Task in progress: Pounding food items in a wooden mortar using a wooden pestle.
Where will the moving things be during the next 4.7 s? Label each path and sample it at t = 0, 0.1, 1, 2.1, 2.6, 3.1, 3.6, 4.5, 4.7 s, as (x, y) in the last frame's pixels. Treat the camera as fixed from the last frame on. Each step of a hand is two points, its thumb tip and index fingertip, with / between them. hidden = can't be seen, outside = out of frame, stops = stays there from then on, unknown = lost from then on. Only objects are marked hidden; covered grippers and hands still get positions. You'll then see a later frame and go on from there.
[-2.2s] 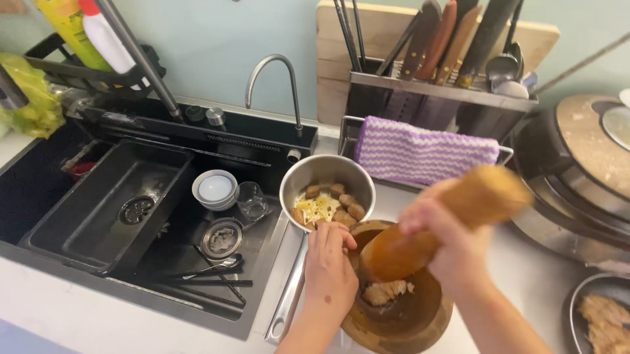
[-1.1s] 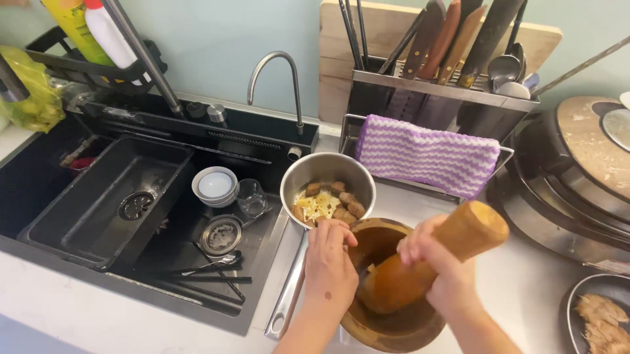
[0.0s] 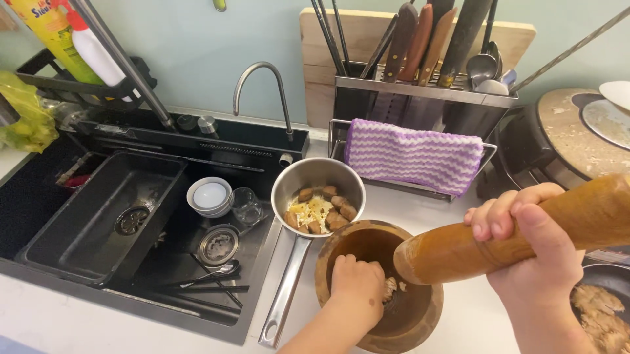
wooden pestle: (522, 231) (524, 231) (425, 245) (479, 222) (436, 260) (425, 260) (440, 233) (470, 211) (416, 233)
shredded piece of cooked meat: (389, 288) (390, 290) hidden (348, 281) stops
left hand: (371, 301)/(369, 282) (369, 302)/(368, 292) (335, 255)/(342, 231) stops
right hand: (532, 213)/(525, 228) (537, 214)/(529, 228) (415, 223)/(419, 222) (483, 211)/(471, 220) (403, 253)/(416, 248) (400, 256)/(410, 250) (426, 223)/(430, 220) (451, 198)/(454, 201) (392, 224)/(398, 218)

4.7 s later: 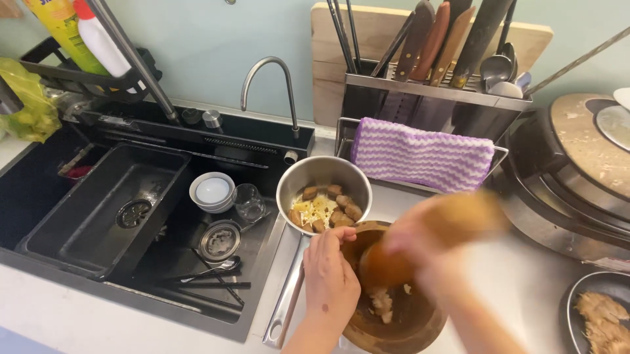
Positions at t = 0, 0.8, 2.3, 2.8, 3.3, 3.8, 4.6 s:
wooden pestle: (431, 241) (501, 255) (444, 243) (480, 228) (525, 232) (559, 250) (483, 226)
shredded piece of cooked meat: (381, 302) (381, 302) (381, 302) (381, 302) (389, 303) (404, 290) (372, 295)
left hand: (339, 259)/(350, 234) (341, 258)/(351, 234) (342, 257)/(353, 234) (341, 257)/(352, 234) (370, 272)/(380, 257) (381, 273)/(387, 264) (339, 267)/(352, 240)
right hand: (406, 230)/(412, 225) (483, 247)/(479, 245) (427, 226)/(431, 223) (463, 214)/(462, 209) (510, 216)/(513, 220) (561, 235)/(552, 245) (470, 203)/(467, 213)

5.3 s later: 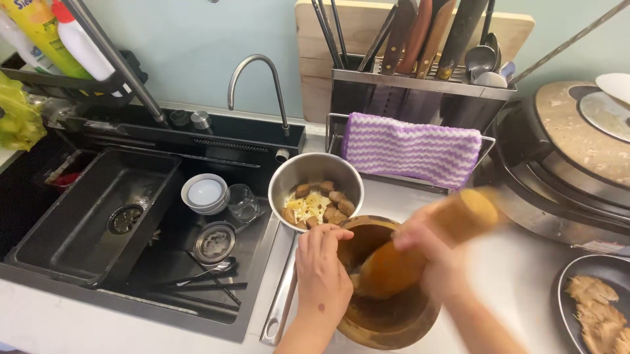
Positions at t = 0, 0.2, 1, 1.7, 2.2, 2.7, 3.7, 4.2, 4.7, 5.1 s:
wooden pestle: (426, 245) (477, 218) (447, 231) (411, 242) (394, 247) (437, 235) (522, 227) (450, 249) (411, 252) (415, 265)
shredded piece of cooked meat: (357, 283) (357, 283) (357, 283) (357, 283) (357, 283) (357, 283) (357, 283) (357, 283) (375, 288) (384, 291)
left hand: (333, 262)/(347, 236) (331, 263)/(346, 238) (330, 260)/(339, 232) (318, 253)/(323, 224) (320, 254)/(322, 224) (327, 262)/(339, 232) (352, 262)/(365, 246) (326, 248)/(337, 228) (331, 260)/(339, 230) (338, 261)/(348, 238)
right hand: (428, 219)/(432, 220) (478, 201)/(475, 213) (421, 220)/(426, 222) (372, 237)/(379, 240) (368, 243)/(378, 232) (416, 220)/(420, 217) (527, 216)/(509, 223) (420, 239)/(421, 241) (383, 248)/(398, 233) (403, 248)/(411, 245)

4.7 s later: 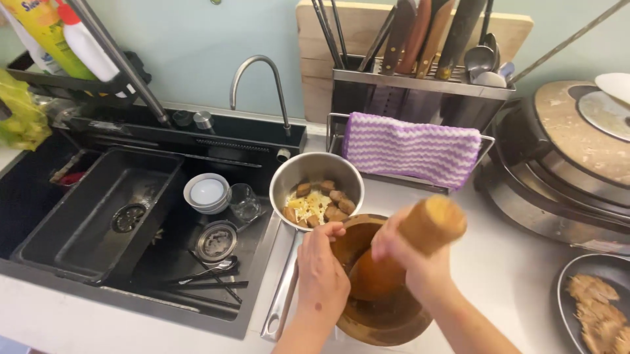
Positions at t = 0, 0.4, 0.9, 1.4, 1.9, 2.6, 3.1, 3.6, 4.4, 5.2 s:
wooden pestle: (407, 249) (411, 261) (512, 240) (546, 228) (436, 239) (436, 256) (414, 257) (437, 234) (443, 251) (580, 247)
shredded piece of cooked meat: (373, 287) (380, 288) (388, 288) (397, 301) (365, 298) (365, 298) (365, 298) (365, 298) (365, 298) (383, 281)
left hand: (329, 257)/(337, 228) (335, 258)/(346, 235) (363, 292)/(362, 272) (365, 300)/(376, 297) (334, 258)/(347, 241) (331, 258)/(346, 244) (334, 256)/(348, 247) (329, 258)/(339, 231) (340, 256)/(351, 234) (361, 288)/(356, 274)
right hand: (379, 245)/(394, 230) (399, 245)/(407, 242) (498, 225)/(495, 229) (548, 214)/(538, 225) (408, 233)/(418, 226) (395, 260)/(407, 252) (384, 255)/(399, 246) (415, 221)/(419, 219) (416, 242)/(424, 239) outside

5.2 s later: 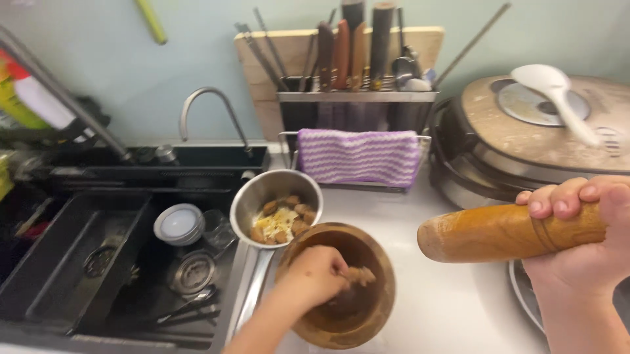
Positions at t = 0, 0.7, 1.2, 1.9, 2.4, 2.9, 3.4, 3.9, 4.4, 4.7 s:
wooden pestle: (537, 231) (509, 240) (461, 260) (459, 231) (447, 214) (416, 203) (387, 224) (361, 241) (389, 224) (363, 250)
shredded piece of cooked meat: (358, 275) (398, 241) hidden hidden hidden hidden hidden hidden hidden hidden
left hand: (346, 286)/(341, 273) (410, 254)/(397, 230) (279, 214)/(273, 207) (330, 264)/(330, 255) (309, 239)/(310, 225) (297, 262)/(303, 238) stops
right hand: (609, 204)/(582, 220) (566, 219)/(557, 239) (483, 242)/(472, 252) (505, 208)/(493, 224) (433, 199)/(425, 213) (383, 200)/(382, 199) (351, 226)/(359, 225) (343, 231)/(350, 223) (373, 212)/(376, 213) (362, 235)/(366, 233)

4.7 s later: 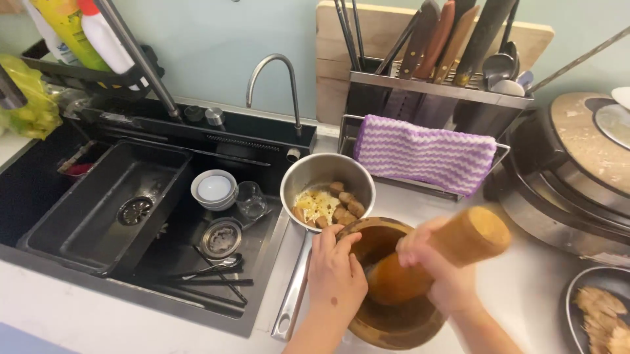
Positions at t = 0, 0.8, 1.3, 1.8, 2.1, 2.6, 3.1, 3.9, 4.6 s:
wooden pestle: (438, 257) (517, 237) (435, 248) (440, 249) (507, 234) (441, 247) (447, 249) (547, 225) (531, 243)
left hand: (350, 256)/(356, 235) (352, 258)/(358, 238) (346, 260)/(356, 236) (345, 257)/(354, 236) (346, 255)/(355, 236) (351, 253)/(354, 234) (353, 254)/(356, 234) (372, 278)/(376, 264) (352, 276)/(359, 261)
right hand: (440, 241)/(441, 240) (482, 219)/(475, 224) (420, 233)/(423, 231) (417, 240)/(420, 234) (471, 234)/(465, 229) (442, 230)/(442, 229) (426, 240)/(431, 234) (555, 208)/(545, 222) (510, 219)/(505, 237)

